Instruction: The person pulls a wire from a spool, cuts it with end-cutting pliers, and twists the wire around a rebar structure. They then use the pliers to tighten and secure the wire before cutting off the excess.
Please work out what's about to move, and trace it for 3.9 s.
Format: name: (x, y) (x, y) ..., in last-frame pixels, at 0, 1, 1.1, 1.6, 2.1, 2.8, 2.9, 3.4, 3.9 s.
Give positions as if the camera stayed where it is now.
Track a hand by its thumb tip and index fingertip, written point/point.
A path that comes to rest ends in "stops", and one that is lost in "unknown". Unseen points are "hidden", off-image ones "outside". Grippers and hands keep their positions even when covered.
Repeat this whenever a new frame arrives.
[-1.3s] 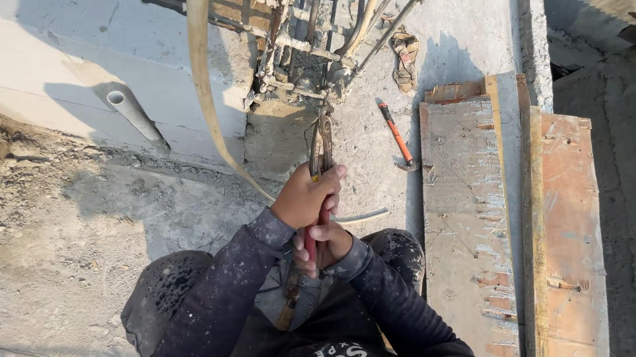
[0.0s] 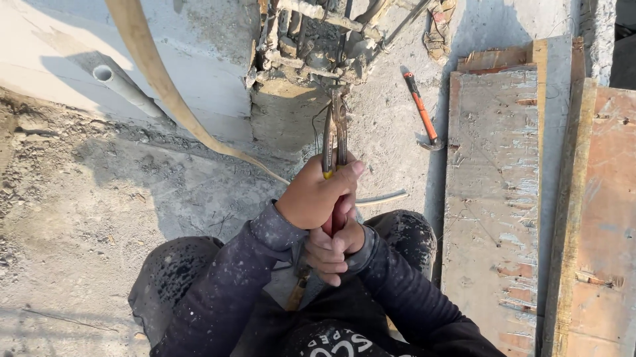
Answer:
red-handled end-cutting pliers: (335, 174) (343, 170) (342, 171) (332, 186) (346, 191) (343, 180) (329, 185) (330, 203) (291, 228)
thin piece of tie wire: (315, 121) (387, 150) (385, 146) (312, 138) (378, 157) (314, 128) (297, 128) (319, 142) (271, 195)
left hand: (360, 167)/(355, 181) (370, 164)/(347, 168) (371, 171)/(339, 168) (370, 192)/(344, 194) (381, 189)/(363, 168) (369, 178)/(363, 177) (355, 175)/(343, 173) (336, 224)/(315, 169) (262, 217)/(291, 188)
right hand: (333, 250)/(328, 248) (302, 235)/(309, 228) (304, 238)/(310, 229) (311, 260)/(311, 255) (356, 277)/(352, 271) (339, 252)/(328, 265) (316, 249)/(304, 249) (318, 280)/(302, 272) (315, 283)/(309, 275)

